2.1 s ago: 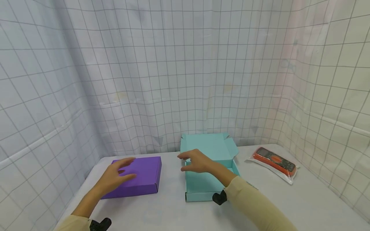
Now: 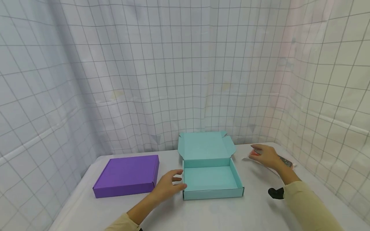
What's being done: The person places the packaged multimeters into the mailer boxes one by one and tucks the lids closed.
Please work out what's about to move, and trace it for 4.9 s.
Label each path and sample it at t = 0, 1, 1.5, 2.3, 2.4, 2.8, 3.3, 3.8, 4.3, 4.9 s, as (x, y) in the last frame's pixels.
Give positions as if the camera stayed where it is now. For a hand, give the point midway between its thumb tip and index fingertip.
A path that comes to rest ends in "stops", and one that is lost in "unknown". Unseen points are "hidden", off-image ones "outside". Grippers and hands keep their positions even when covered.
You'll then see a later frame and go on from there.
orange multimeter in clear plastic bag: (280, 160) (270, 159) (269, 159) (268, 152) (268, 151) (265, 148) (254, 147) (245, 149) (233, 154) (222, 161)
right hand: (244, 150) (268, 160) (268, 161) (268, 156) (267, 155) (264, 150) (252, 149) (244, 151) (233, 156) (221, 162)

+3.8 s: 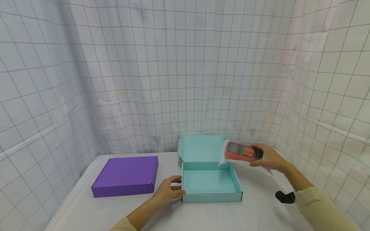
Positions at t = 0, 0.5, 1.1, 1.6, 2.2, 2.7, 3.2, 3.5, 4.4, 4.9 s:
orange multimeter in clear plastic bag: (244, 153) (232, 157) (221, 163) (214, 168) (210, 172) (208, 175) (207, 177) stops
left hand: (178, 184) (178, 185) (178, 184) (178, 184) (178, 185) (178, 185) (178, 185) (178, 184) (177, 175) (172, 154)
right hand: (243, 155) (232, 159) (220, 164) (213, 169) (210, 172) (207, 174) (207, 177) (207, 179) (207, 164) (218, 148)

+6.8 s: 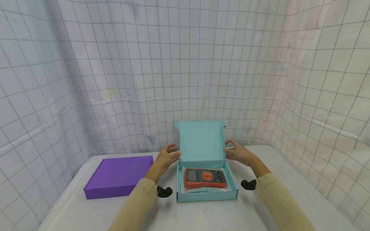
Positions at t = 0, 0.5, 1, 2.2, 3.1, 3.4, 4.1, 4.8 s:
teal mailer box: (204, 164) (204, 163) (204, 164) (206, 166) (206, 167) (206, 167) (206, 168) (206, 175)
left hand: (173, 149) (174, 151) (175, 153) (174, 165) (169, 155) (172, 158) (171, 162) (171, 166)
right hand: (218, 147) (218, 149) (218, 150) (220, 161) (230, 154) (227, 160) (228, 164) (227, 165)

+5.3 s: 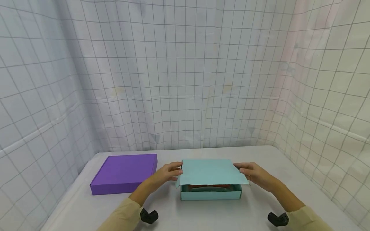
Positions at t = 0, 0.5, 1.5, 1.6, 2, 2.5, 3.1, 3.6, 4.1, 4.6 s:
left hand: (177, 166) (177, 169) (178, 174) (178, 174) (178, 175) (176, 180) (176, 198) (175, 198) (176, 198) (175, 195)
right hand: (231, 167) (229, 169) (227, 175) (227, 175) (226, 176) (214, 187) (214, 188) (214, 188) (214, 188) (216, 185)

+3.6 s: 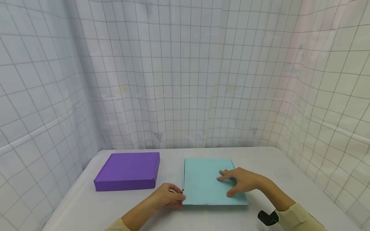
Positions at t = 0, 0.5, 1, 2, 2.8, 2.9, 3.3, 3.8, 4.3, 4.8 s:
left hand: (178, 196) (178, 196) (177, 193) (190, 190) (190, 190) unknown
right hand: (216, 187) (216, 187) (218, 184) (238, 191) (237, 198) (237, 198) (237, 199) (237, 195) stops

